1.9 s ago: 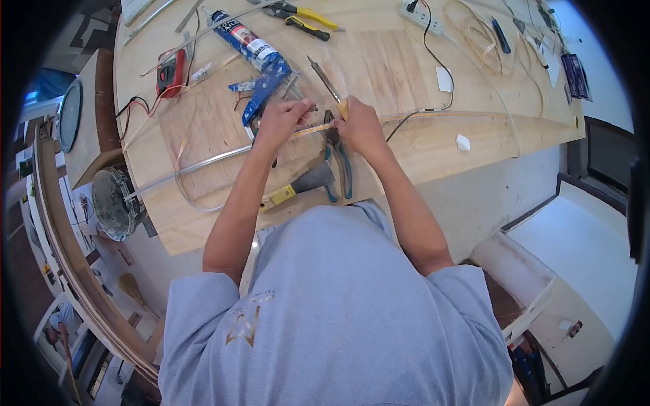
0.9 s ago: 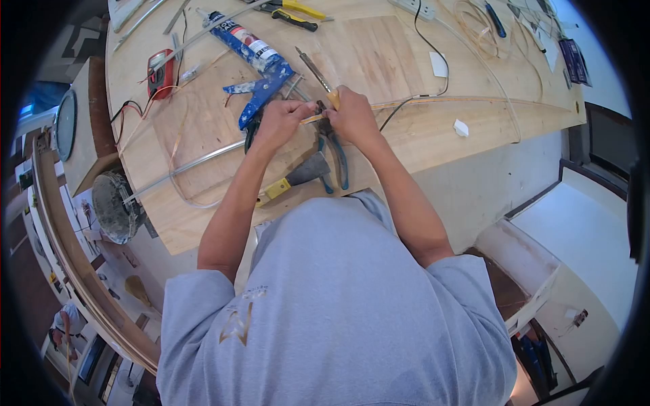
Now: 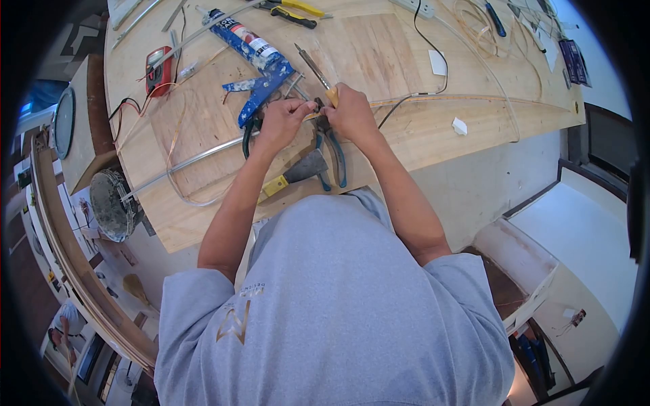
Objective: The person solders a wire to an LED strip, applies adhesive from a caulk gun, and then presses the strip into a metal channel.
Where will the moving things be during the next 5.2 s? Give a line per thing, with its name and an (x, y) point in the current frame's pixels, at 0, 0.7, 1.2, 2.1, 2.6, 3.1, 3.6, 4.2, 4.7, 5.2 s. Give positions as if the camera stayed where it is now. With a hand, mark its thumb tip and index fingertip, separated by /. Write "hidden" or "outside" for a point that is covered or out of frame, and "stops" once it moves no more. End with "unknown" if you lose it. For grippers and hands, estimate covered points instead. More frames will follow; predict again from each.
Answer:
soldering iron with wooden handle: (325, 84) (326, 84) (330, 85) (335, 87) (337, 87) stops
left hand: (313, 105)/(306, 114) (301, 124)/(300, 116) (302, 125)/(299, 115) (302, 123)/(303, 116) (303, 122)/(303, 113) (304, 128)/(300, 115) (299, 124)/(300, 117) (300, 126)/(300, 117) (253, 123)/(239, 109) (246, 128)/(242, 122)

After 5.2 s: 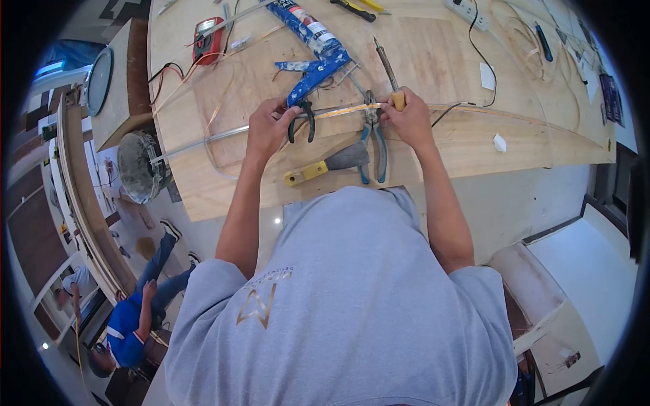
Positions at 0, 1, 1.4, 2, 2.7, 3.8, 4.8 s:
soldering iron with wooden handle: (394, 85) (394, 84) (394, 85) (395, 78) (379, 55) (406, 81) (383, 89)
small white connector piece: hidden hidden hidden (267, 105) hidden (348, 104) (368, 102)
left hand: (295, 109)/(291, 102) (289, 114)/(291, 100) (299, 102)/(289, 93) (270, 110)/(263, 101) (354, 128)/(353, 118) (343, 111)/(340, 100) (369, 109)/(366, 97)
right hand: (383, 104)/(390, 104) (384, 103)/(390, 103) (384, 103)/(390, 103) (380, 98)/(387, 96) (366, 80)/(382, 78) (385, 98)/(388, 95) (377, 105)/(383, 100)

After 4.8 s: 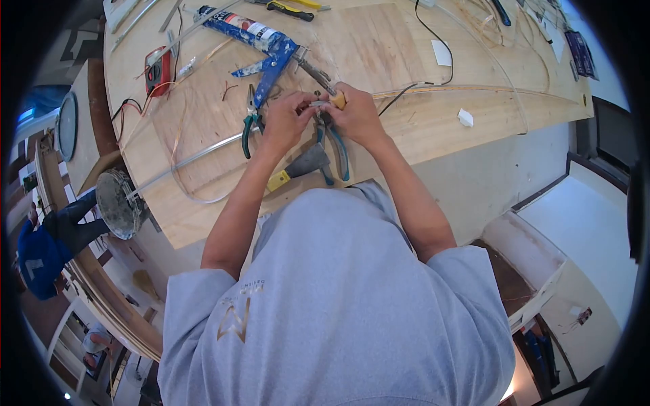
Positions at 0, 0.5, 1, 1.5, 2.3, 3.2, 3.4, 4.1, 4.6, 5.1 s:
soldering iron with wooden handle: (329, 87) (347, 78) (337, 84) (334, 88) (333, 89) (330, 87) (333, 86) (347, 100) (359, 90) (347, 67)
small white connector piece: (316, 104) (324, 103) hidden hidden hidden hidden hidden (337, 105) (334, 106) (318, 97)
right hand: (325, 104)/(330, 98) (333, 95)/(336, 89) (330, 99)/(336, 96) (329, 101)/(335, 97) (330, 102)/(332, 97) (328, 101)/(334, 95) (328, 100)/(334, 96) (336, 118)/(343, 111) (341, 109)/(343, 103) (328, 94)/(332, 90)

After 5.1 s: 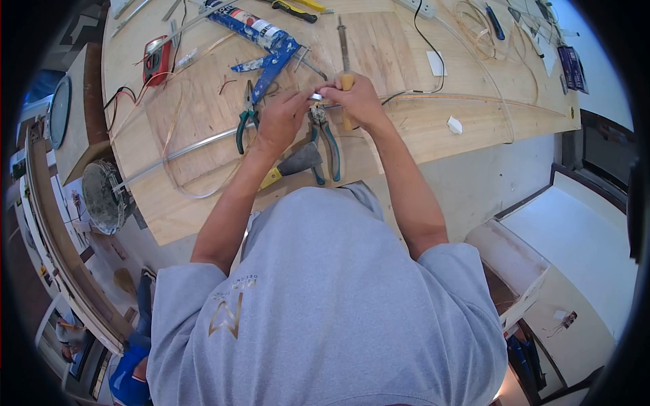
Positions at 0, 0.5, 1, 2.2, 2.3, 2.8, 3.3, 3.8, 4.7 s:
soldering iron with wooden handle: (346, 69) (353, 87) (353, 87) (343, 92) (339, 91) (325, 91) (335, 84) (333, 87) (328, 87)
small white connector piece: (316, 96) (275, 87) (287, 92) (317, 94) (318, 96) (314, 98) (319, 96) (316, 97) (316, 100)
left hand: (310, 105)/(311, 92) (273, 95)/(271, 88) (286, 100)/(282, 92) (311, 100)/(312, 90) (310, 103)/(312, 92) (311, 104)/(303, 89) (306, 117)/(307, 107) (304, 111)/(312, 103) (302, 111)/(306, 107)
right hand: (326, 94)/(329, 91) (340, 101)/(341, 94) (340, 100)/(340, 96) (332, 100)/(335, 96) (330, 98)/(332, 93) stops

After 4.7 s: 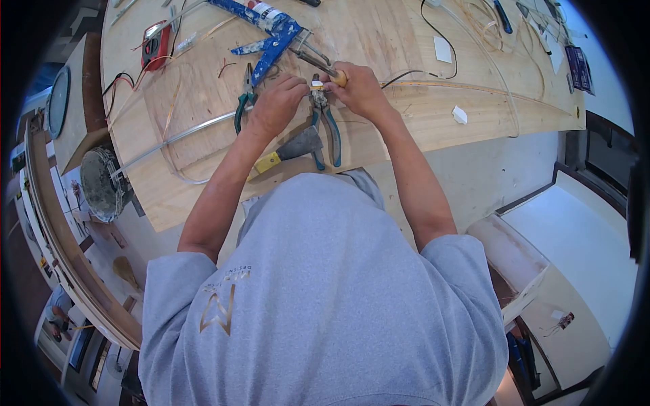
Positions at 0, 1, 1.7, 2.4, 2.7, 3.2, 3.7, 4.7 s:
long LED strip: (317, 87) (316, 88) (307, 91) (306, 91) (301, 94) (300, 95) (304, 96) (311, 89)
green-handled needle-nose pliers: (248, 96) (248, 96) (248, 96) (248, 96) (248, 99) (218, 80) (210, 78) (210, 78)
left hand: (303, 94)/(306, 90) (305, 95)/(308, 91) (284, 108)/(280, 95) (287, 101)/(284, 90) (257, 114)/(241, 103) (220, 109)/(212, 106) (278, 124)/(273, 112) (299, 97)/(302, 85)

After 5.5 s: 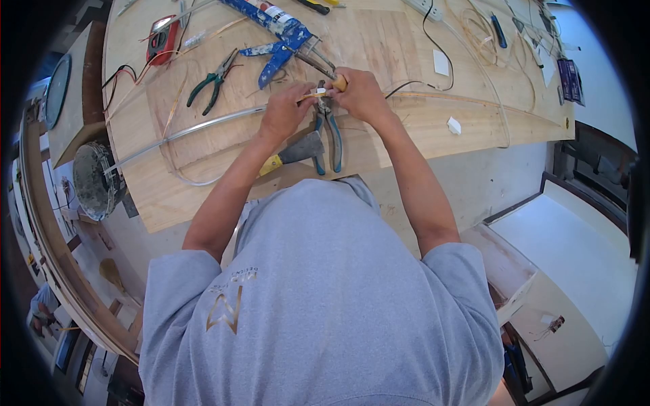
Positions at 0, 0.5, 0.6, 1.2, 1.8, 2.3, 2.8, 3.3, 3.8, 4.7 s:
soldering iron with wooden handle: (331, 75) (332, 71) (333, 72) (352, 63) (334, 65) (333, 67) (332, 66) (332, 65) (328, 67) (335, 65)
left hand: (316, 100)/(315, 86) (319, 98)/(321, 88) (319, 97)/(321, 88) (321, 96)/(321, 89) (319, 98)/(317, 88) (320, 99)/(317, 87) (315, 102)/(314, 93) (316, 99)/(314, 83) (316, 99)/(310, 80) (290, 58)/(274, 42)
right hand: (329, 91)/(334, 85) (330, 92)/(335, 86) (330, 91)/(335, 85) (341, 85)/(353, 85) (328, 89)/(335, 84) (327, 92)/(337, 82) (326, 90)/(339, 84) (326, 93)/(337, 82) (325, 91)/(336, 80) (328, 92)/(342, 80)

